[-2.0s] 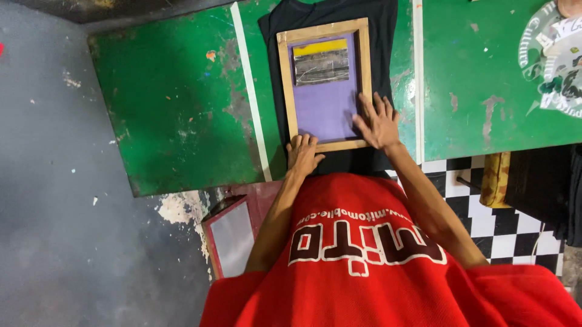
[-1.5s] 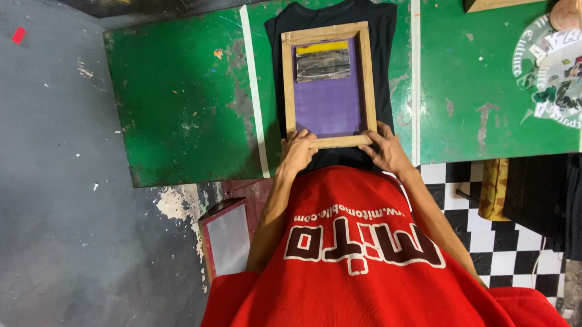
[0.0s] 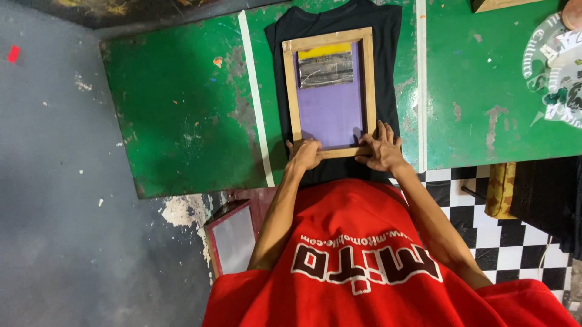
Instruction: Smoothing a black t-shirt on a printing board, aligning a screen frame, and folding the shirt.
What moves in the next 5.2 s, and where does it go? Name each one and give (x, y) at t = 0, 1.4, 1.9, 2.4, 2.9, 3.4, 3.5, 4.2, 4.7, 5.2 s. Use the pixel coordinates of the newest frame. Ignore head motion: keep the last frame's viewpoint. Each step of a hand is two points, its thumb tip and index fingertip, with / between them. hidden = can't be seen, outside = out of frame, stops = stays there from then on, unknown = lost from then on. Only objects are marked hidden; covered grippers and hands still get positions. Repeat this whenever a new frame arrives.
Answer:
squeegee with yellow blade: (326, 65) (329, 144) (325, 69) (327, 142) (324, 66) (327, 147) (327, 137) (324, 80) (324, 126) (323, 72)
left hand: (322, 154)/(321, 141) (332, 160)/(335, 132) (325, 93)/(331, 63) (327, 159)/(334, 133) (325, 89)/(331, 60) (325, 165)/(332, 140) (328, 159)/(332, 133) (324, 103)/(330, 73) (326, 147)/(331, 120) (322, 93)/(331, 68)
right hand: (358, 156)/(362, 140) (361, 103)/(366, 87) (362, 105)/(367, 89) (362, 107)/(366, 91) (363, 106)/(367, 91) (362, 104)/(367, 89) (362, 104)/(367, 89) (362, 105)/(367, 91) stops

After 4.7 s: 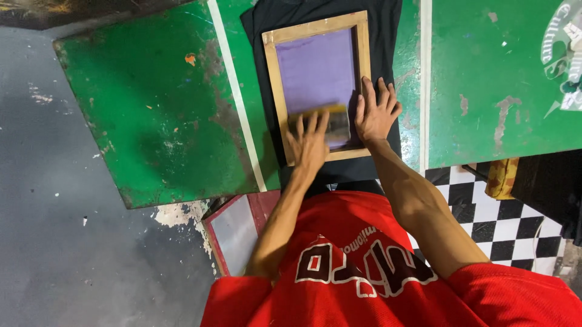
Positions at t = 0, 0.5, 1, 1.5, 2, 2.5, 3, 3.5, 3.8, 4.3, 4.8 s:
wooden screen frame with purple mesh: (318, 87) (318, 89) (321, 89) (323, 94) (318, 92) (317, 88) (321, 101) (319, 100) (319, 102) (323, 88) (314, 93)
squeegee with yellow blade: (319, 124) (316, 59) (322, 151) (323, 62) (315, 69) (315, 69) (315, 69) (315, 69) (315, 69) (315, 69) (311, 63)
left hand: (322, 141)/(326, 111) (316, 79)/(325, 48) (323, 161)/(329, 134) (316, 89)/(331, 51) (327, 157)/(311, 136) (310, 158)/(306, 147) (311, 166)/(310, 150) (310, 159)/(309, 141) (310, 160)/(309, 143) (315, 157)/(314, 144) (305, 105)/(311, 78)
right hand: (360, 96)/(365, 77) (360, 99)/(366, 80) (361, 99)/(366, 80) (363, 103)/(369, 87) (357, 99)/(362, 80) (347, 167)/(351, 145) (355, 166)/(363, 147) (355, 161)/(366, 142) (354, 164)/(366, 144) (353, 160)/(358, 145) (346, 106)/(355, 88)

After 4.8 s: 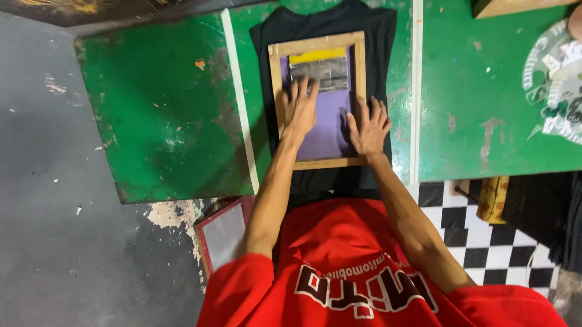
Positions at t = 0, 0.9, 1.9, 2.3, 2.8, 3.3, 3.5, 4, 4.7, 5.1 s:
squeegee with yellow blade: (318, 71) (320, 141) (322, 146) (321, 81) (323, 144) (318, 65) (319, 70) (317, 125) (322, 136) (315, 83)
left hand: (310, 112)/(317, 86) (322, 158)/(327, 128) (320, 161)/(327, 135) (321, 103)/(328, 70) (321, 158)/(329, 131) (316, 94)/(323, 60) (314, 95)/(323, 62) (319, 145)/(325, 115) (317, 157)/(328, 127) (316, 106)/(322, 71)
right hand: (351, 115)/(361, 97) (360, 111)/(364, 93) (361, 112)/(366, 94) (361, 112)/(366, 94) (362, 109)/(368, 90) (359, 111)/(365, 92) (360, 111)/(366, 93) (358, 108)/(364, 89) (357, 109)/(362, 91) (356, 113)/(361, 95)

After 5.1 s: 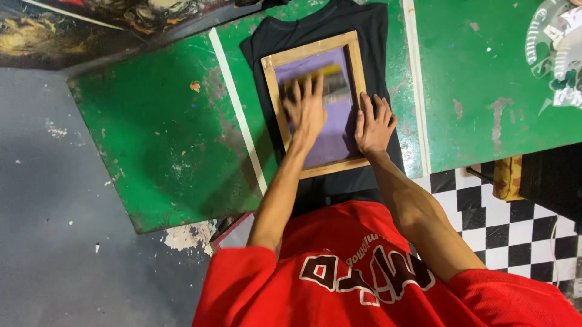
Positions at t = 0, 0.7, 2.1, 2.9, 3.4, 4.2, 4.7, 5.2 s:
wooden screen frame with purple mesh: (316, 104) (309, 118) (307, 163) (325, 130) (399, 145) (533, 146) (514, 157) (493, 162)
squeegee with yellow blade: (315, 87) (474, 91) stops
left hand: (318, 110)/(320, 75) (318, 154)/(309, 138) (307, 172)/(309, 159) (295, 130)/(280, 123) (326, 140)/(312, 137) (409, 128)/(397, 123) (403, 138)/(381, 127) (323, 144)/(301, 135)
right hand: (359, 112)/(363, 93) (342, 151)/(346, 121) (355, 175)/(356, 160) (360, 121)/(374, 109) (404, 130)/(415, 121) (488, 128)/(503, 122) (473, 130)/(491, 124) (375, 145)/(384, 148)

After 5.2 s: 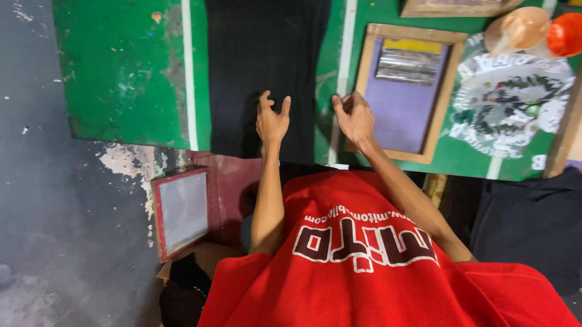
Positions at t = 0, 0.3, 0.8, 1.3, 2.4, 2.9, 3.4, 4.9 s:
black t-shirt: (264, 73) (264, 73) (283, 72) (315, 107) (409, 114) (400, 139) hidden hidden
pile of black t-shirts: (529, 232) (529, 232) (529, 232) (529, 232) hidden (394, 131) (394, 115) (197, 120)
left hand: (287, 98)/(268, 91) (258, 97)/(245, 91) (247, 102)/(243, 102) (228, 73)/(231, 45) (413, 43)/(433, 24) (357, 115)/(361, 119) (371, 99)/(367, 102) (151, 137)/(162, 131)
right hand: (333, 98)/(344, 104) (316, 85)/(334, 88) (333, 88)/(335, 94) (407, 140)/(418, 147) (435, 149)/(442, 158) (411, 104)/(441, 106) (393, 110)/(405, 99) (200, 167)/(211, 173)

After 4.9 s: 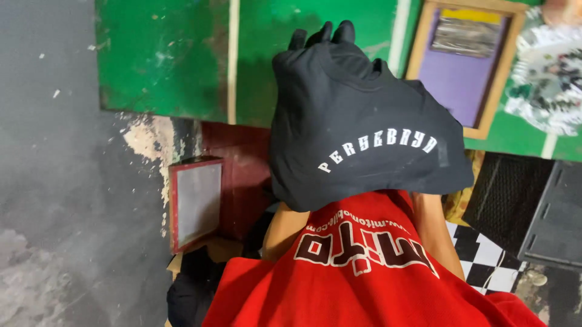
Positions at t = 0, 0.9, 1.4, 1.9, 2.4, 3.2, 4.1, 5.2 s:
pile of black t-shirts: (355, 123) (191, 101) (177, 99) stops
black t-shirt with white lettering: (368, 136) (203, 104) (203, 113) (184, 112) (227, 114) (317, 120) (336, 58) (314, 35)
left hand: (279, 150)/(285, 145) (243, 150)/(241, 149) (266, 147)/(271, 147) (246, 142)/(248, 137) (254, 129)/(256, 121) (286, 126)/(285, 120) (334, 6)/(339, 4) (305, 20)/(301, 43)
right hand: (365, 165)/(358, 177) (234, 73)/(233, 97) (236, 146)/(218, 122) (209, 131)/(211, 130) (211, 145)/(221, 144) (339, 70)/(343, 68) (352, 81)/(352, 71) (334, 46)/(336, 41)

